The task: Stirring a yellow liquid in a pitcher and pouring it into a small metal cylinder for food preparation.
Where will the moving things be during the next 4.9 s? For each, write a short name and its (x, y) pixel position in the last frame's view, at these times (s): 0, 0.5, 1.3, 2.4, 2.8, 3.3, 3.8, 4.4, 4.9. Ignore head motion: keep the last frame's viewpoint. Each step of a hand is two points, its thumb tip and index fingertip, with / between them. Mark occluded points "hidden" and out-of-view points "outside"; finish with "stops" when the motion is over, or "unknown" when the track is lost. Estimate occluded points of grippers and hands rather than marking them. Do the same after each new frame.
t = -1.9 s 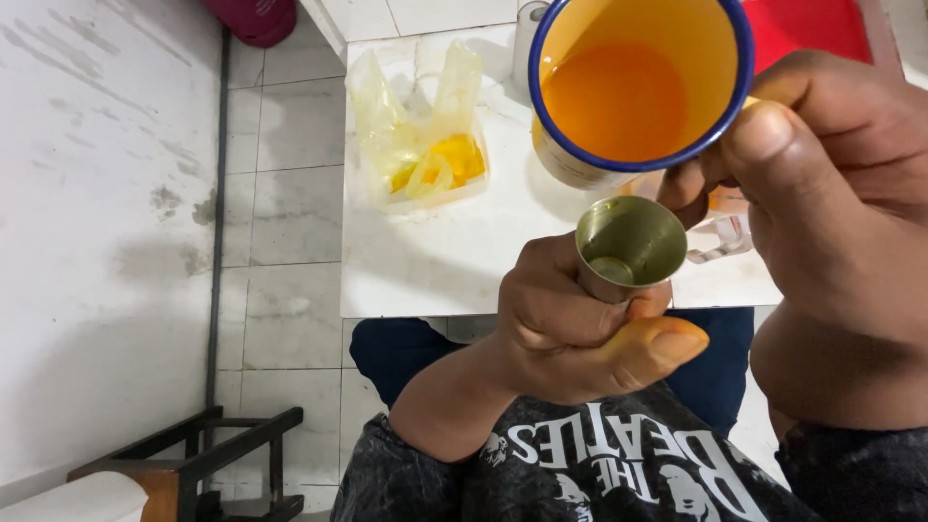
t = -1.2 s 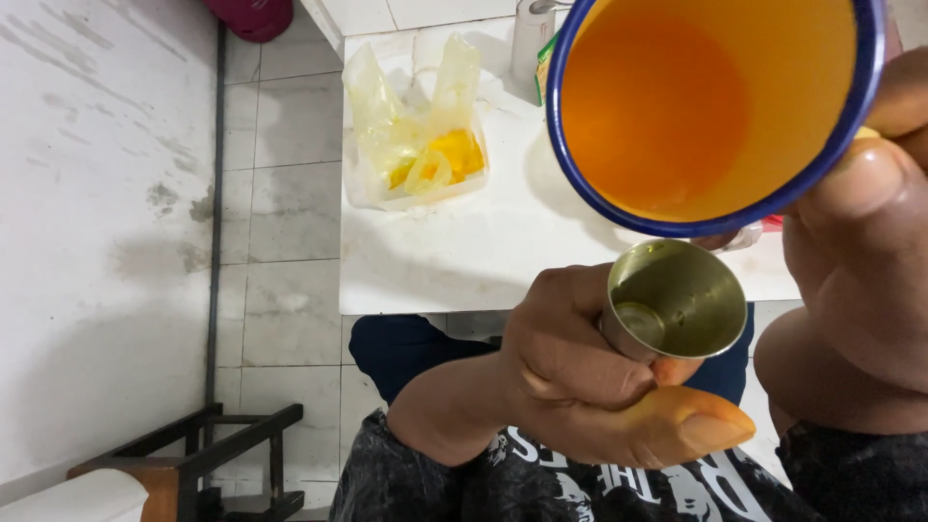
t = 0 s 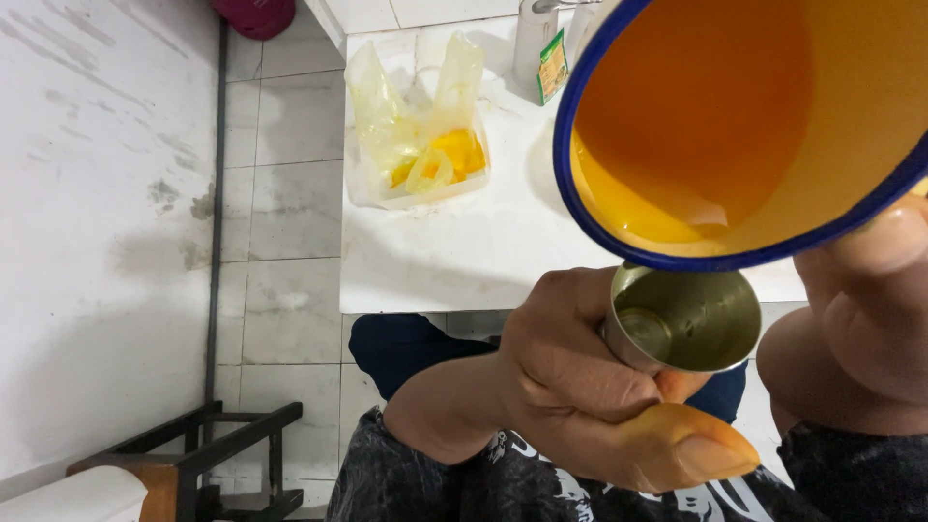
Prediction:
yellow enamel mug with blue rim: (747, 109) (758, 111) (688, 115) (658, 96) (671, 74) (686, 37) (682, 22) (651, 48) (630, 58)
small metal jigger: (682, 319) (650, 297) (622, 256) (606, 214) (612, 199) (612, 182) (609, 176) (601, 170) (584, 161)
left hand: (744, 431)/(723, 456) (714, 419)/(643, 405) (680, 342)/(600, 349) (651, 292)/(605, 315) (650, 278)/(614, 304) (655, 256)/(607, 286) (650, 245)/(609, 273) (647, 232)/(600, 270) (627, 215)/(578, 260)
right hand: (857, 202)/(831, 53) (882, 197)/(854, 39) (777, 194)/(753, 166) (722, 157)/(724, 159) (742, 135)/(736, 136) (760, 105)/(760, 109) (754, 87)/(749, 92) (722, 103)/(717, 117) (686, 104)/(692, 115)

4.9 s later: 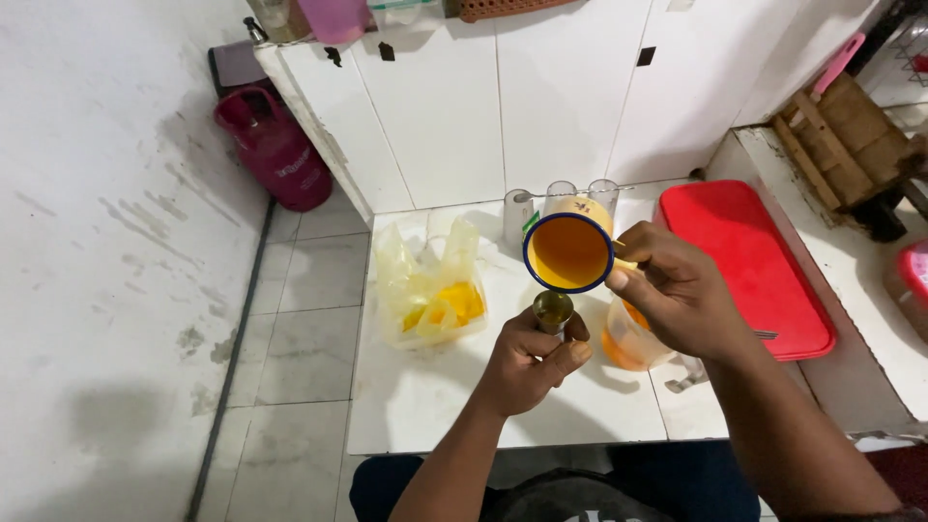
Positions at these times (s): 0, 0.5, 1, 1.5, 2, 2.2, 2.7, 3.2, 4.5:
yellow enamel mug with blue rim: (568, 246) (567, 245) (567, 243) (562, 250) (555, 298) (554, 315) (532, 345) (537, 343) hidden
small metal jigger: (551, 310) (551, 308) (552, 308) (548, 308) (520, 344) (505, 349) (510, 344) (522, 336) (524, 338)
left hand: (586, 349)/(556, 387) (586, 346)/(555, 384) (590, 348)/(555, 382) (584, 345)/(553, 382) (559, 386)/(545, 400) (552, 404)/(548, 387) (558, 413)/(553, 367) (573, 404)/(566, 354) (554, 367)/(511, 307)
right hand: (609, 274)/(615, 280) (605, 274)/(614, 278) (607, 271)/(614, 271) (599, 275)/(607, 280) (583, 316)/(581, 339) (573, 334)/(570, 357) (541, 362)/(537, 378) (541, 360)/(537, 378) (516, 359)/(522, 329)

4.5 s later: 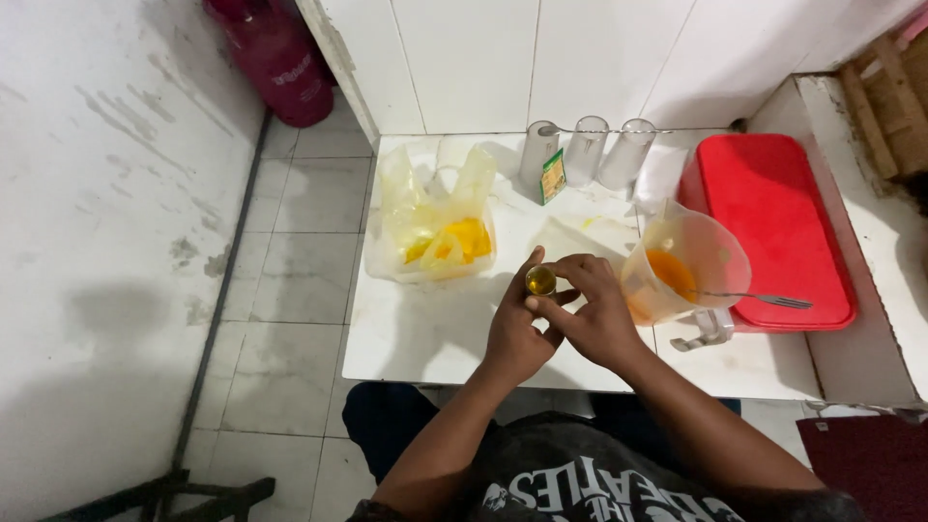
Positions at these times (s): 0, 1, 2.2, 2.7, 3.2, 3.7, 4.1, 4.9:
small metal jigger: (541, 281) (548, 263) (463, 204) (438, 222) (455, 253) (496, 262) (571, 244) (559, 252)
left hand: (569, 315)/(531, 248) (434, 239)/(436, 239) (450, 187)/(455, 188) (430, 208)/(435, 207) (433, 220)/(436, 221) (441, 260)/(439, 251) (442, 257)/(426, 243) (532, 294)/(521, 281)
right hand: (530, 303)/(539, 272) (540, 282)/(547, 253) (463, 219)/(462, 202) (435, 235)/(450, 232) (446, 246)/(453, 237) (489, 256)/(498, 245) (558, 252)/(576, 225) (552, 298)/(560, 302)

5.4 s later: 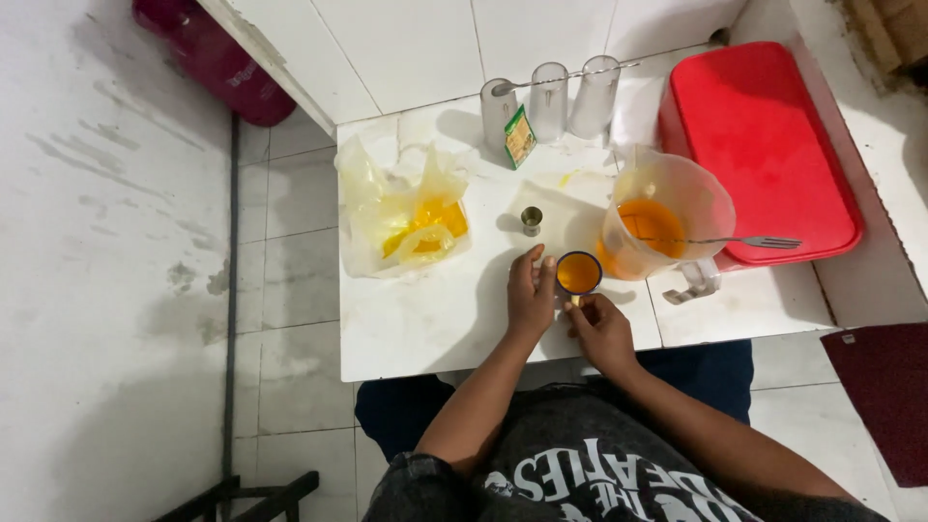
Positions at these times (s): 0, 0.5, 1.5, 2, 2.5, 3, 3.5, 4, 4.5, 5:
yellow enamel mug with blue rim: (577, 274) (569, 233) (571, 232) (538, 137) (523, 123) (511, 140) stops
small metal jigger: (532, 220) (519, 238) (527, 303) (535, 212) (525, 199) (518, 211) stops
left hand: (550, 258)/(540, 246) (537, 244)/(522, 223) (551, 322)/(522, 272) (561, 238)/(534, 198) (553, 227)/(530, 193) (544, 239)/(520, 197) stops
right hand: (568, 301)/(574, 309) (558, 257)/(550, 261) (606, 259)/(597, 282) (588, 156)/(579, 181) (572, 147)/(562, 165) (565, 158)/(556, 171) (569, 163)/(560, 174) (567, 164)/(561, 175) (567, 167)/(559, 175) (566, 158)/(564, 169)

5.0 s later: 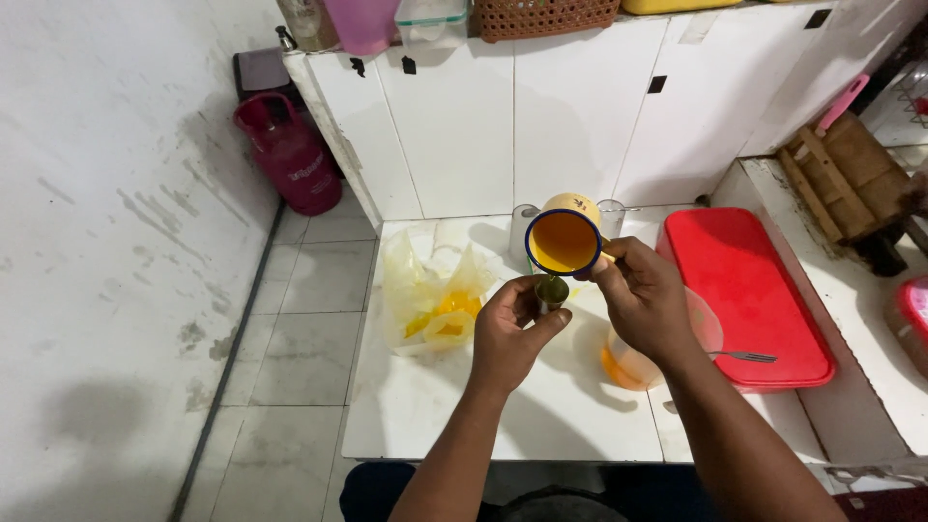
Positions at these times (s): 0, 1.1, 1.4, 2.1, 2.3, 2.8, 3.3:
yellow enamel mug with blue rim: (564, 236) (552, 217) (551, 211) (545, 199) (546, 194) (543, 178) (531, 203)
small metal jigger: (551, 293) (538, 295) (534, 295) (528, 299) (526, 298) (524, 297) (519, 293)
left hand: (568, 319)/(549, 288) (555, 318)/(536, 287) (551, 320)/(533, 287) (544, 323)/(525, 291) (543, 322)/(524, 290) (543, 322)/(523, 288) (534, 313)/(519, 282)
right hand: (595, 257)/(591, 266) (582, 236)/(581, 245) (582, 231)/(579, 242) (578, 223)/(572, 230) (580, 216)/(574, 225) (578, 204)/(570, 212) (563, 224)/(564, 233)

